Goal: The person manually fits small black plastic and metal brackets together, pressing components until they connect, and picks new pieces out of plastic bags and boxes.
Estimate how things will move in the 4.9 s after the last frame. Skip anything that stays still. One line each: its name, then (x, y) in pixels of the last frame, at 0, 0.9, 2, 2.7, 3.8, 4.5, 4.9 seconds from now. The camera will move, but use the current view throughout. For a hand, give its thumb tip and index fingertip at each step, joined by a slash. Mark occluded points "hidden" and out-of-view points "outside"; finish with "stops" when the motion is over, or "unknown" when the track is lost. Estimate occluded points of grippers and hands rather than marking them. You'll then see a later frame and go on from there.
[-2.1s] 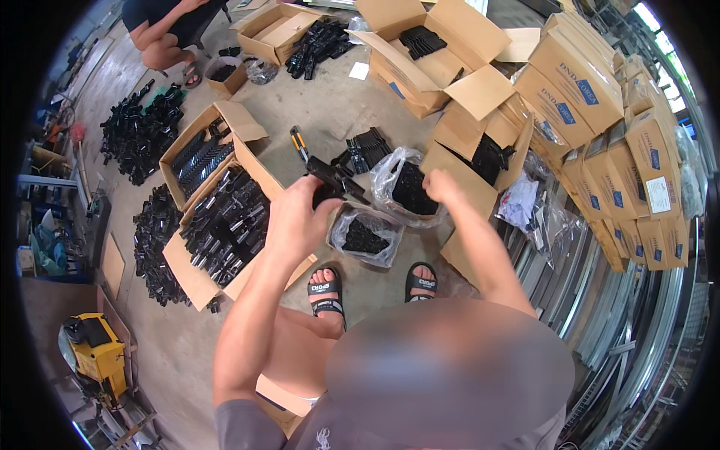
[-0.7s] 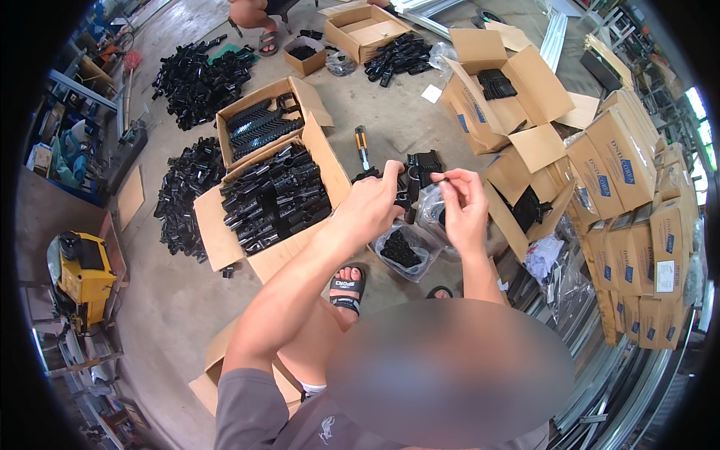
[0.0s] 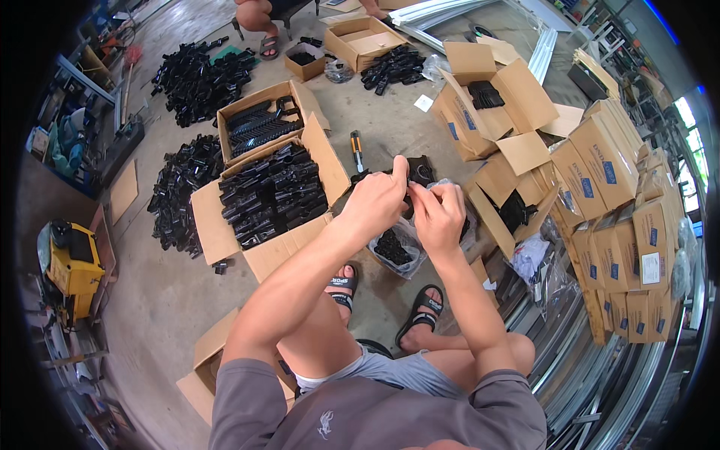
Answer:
black metal pipe joint bracket assembly: (406, 198) (403, 177) (415, 181) (417, 179) (420, 177) (389, 150) (362, 142)
left hand: (399, 200)/(398, 173) (404, 191)/(392, 174) (414, 197)/(405, 182) (417, 207)/(410, 186) (414, 204)/(406, 187) (377, 162)/(373, 152) (364, 158)/(352, 149)
right hand: (417, 193)/(418, 185) (428, 190)/(420, 179) (441, 185)/(439, 179) (442, 188)/(438, 184) (448, 189)/(444, 185) (493, 181)/(481, 176) (390, 259)/(395, 257)

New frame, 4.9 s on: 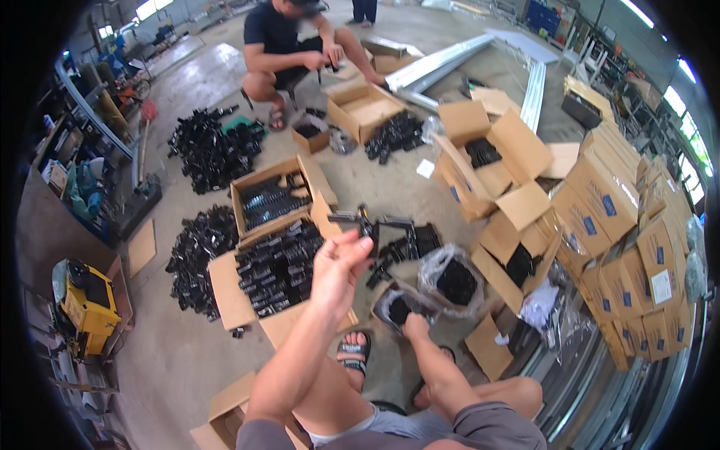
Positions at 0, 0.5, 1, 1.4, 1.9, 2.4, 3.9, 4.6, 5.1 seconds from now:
black metal pipe joint bracket assembly: (366, 226) (383, 228) (387, 228) (389, 224) (398, 228) (405, 230) (419, 235) stops
left hand: (367, 242)/(357, 232) (386, 241)/(378, 234) (398, 243)/(389, 236) (384, 240)/(375, 229) (392, 248)/(382, 236) (403, 250)/(391, 240) (413, 255)/(404, 247) stops
right hand: (405, 324)/(409, 322) (408, 328)/(411, 324) (420, 304)/(420, 303) (414, 248)/(415, 238) (412, 240)/(414, 231) (418, 238)/(418, 236) (428, 248)/(430, 242) stops

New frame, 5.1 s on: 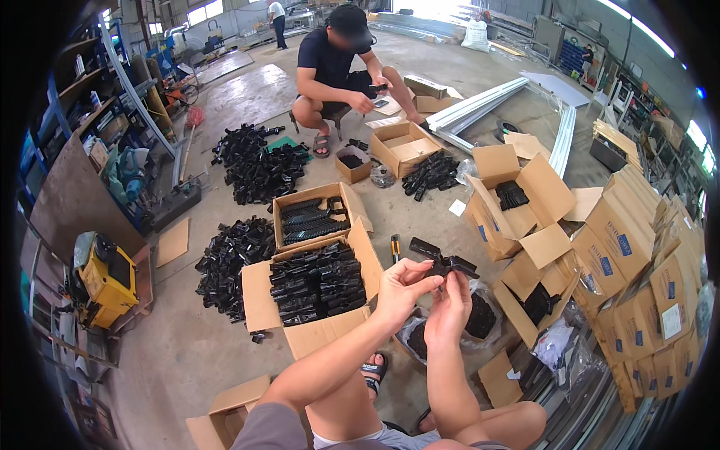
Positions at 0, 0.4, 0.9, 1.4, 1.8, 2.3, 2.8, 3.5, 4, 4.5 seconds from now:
black metal pipe joint bracket assembly: (442, 262) (444, 263) (438, 262) (441, 270) (420, 287) (398, 264) (393, 271) (417, 267) (424, 280) (421, 287)
black metal bracket half: hidden hidden hidden hidden hidden hidden (438, 276) (429, 293) (434, 287) (430, 286)
left hand: (437, 280)/(428, 271) (439, 283)/(430, 273) (432, 277)/(425, 266) (438, 287)/(432, 264) (414, 298)/(417, 273) (392, 261)/(398, 251) (388, 251)/(398, 259) (421, 278)/(418, 252) (431, 293)/(430, 267) (428, 303)/(428, 287)
right hand: (454, 273)/(455, 269) (454, 276)/(456, 271) (457, 277)/(456, 273) (464, 277)/(466, 266) (453, 297)/(442, 289) (433, 295)/(436, 294) (434, 292)/(442, 284) (440, 295)/(432, 278) (434, 301)/(440, 282) (430, 308)/(434, 287)

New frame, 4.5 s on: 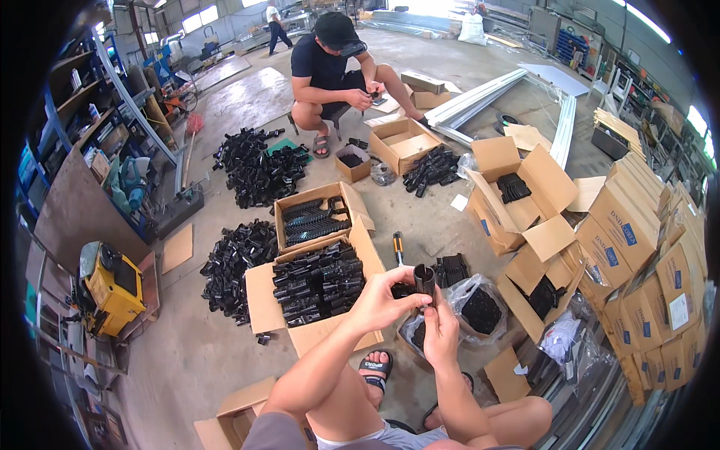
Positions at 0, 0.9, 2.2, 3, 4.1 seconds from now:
black metal pipe joint bracket assembly: (419, 283) (423, 284) (452, 279) (422, 276) (375, 268)
left hand: (426, 299)/(426, 283) (424, 303)/(424, 281) (425, 289)/(412, 272) (446, 293)/(442, 268) (392, 286)/(382, 257)
right hand: (429, 304)/(433, 283) (431, 291)/(439, 271) (469, 283)/(479, 268) (456, 294)/(460, 277) (414, 294)/(423, 264)

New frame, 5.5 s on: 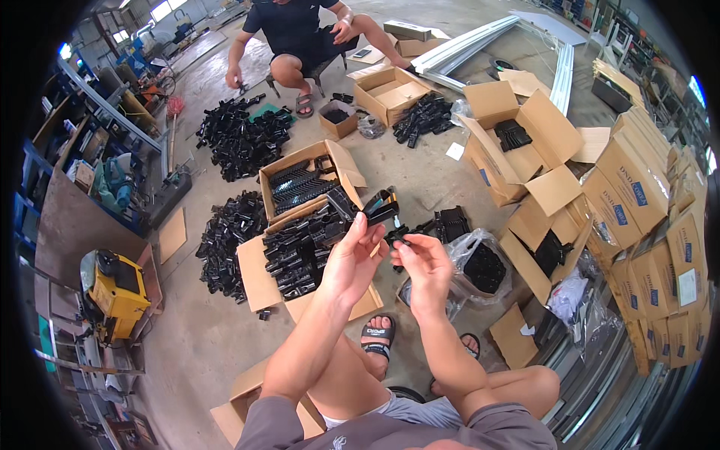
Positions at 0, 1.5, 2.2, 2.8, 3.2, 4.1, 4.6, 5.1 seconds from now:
black metal pipe joint bracket assembly: (366, 214) (390, 245) (369, 228) (375, 225) (375, 225) (430, 254) (442, 256) (440, 256)
left hand: (356, 214)/(370, 221) (414, 263)/(404, 230) (390, 238)/(382, 213) (394, 239)/(384, 213) (396, 240)/(386, 213) (446, 278)/(443, 260) (458, 281)/(457, 263) (456, 283)/(454, 258)
right hand: (405, 248)/(409, 236) (430, 259)/(421, 249) (437, 296)/(440, 294) (426, 310)/(425, 307) (431, 302)/(430, 298) (458, 263)/(458, 255) (468, 267)/(469, 259) (469, 267)/(471, 260)

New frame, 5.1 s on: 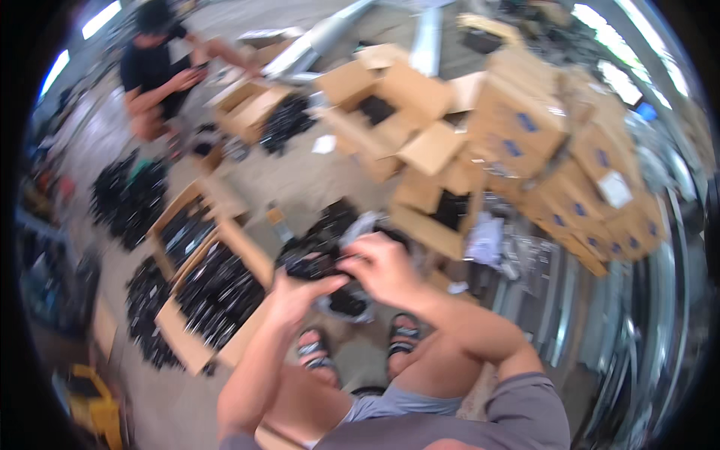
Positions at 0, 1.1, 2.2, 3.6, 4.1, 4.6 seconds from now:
left hand: (343, 283)/(333, 258) (348, 278)/(345, 257) (346, 278)/(340, 260) (346, 287)/(337, 261) (345, 294)/(336, 266) (345, 293)/(337, 275)
right hand: (347, 263)/(348, 255) (354, 261)/(358, 253) (346, 260)/(349, 250) (345, 279)/(345, 264) (349, 286)/(350, 265) (343, 294)/(346, 233)

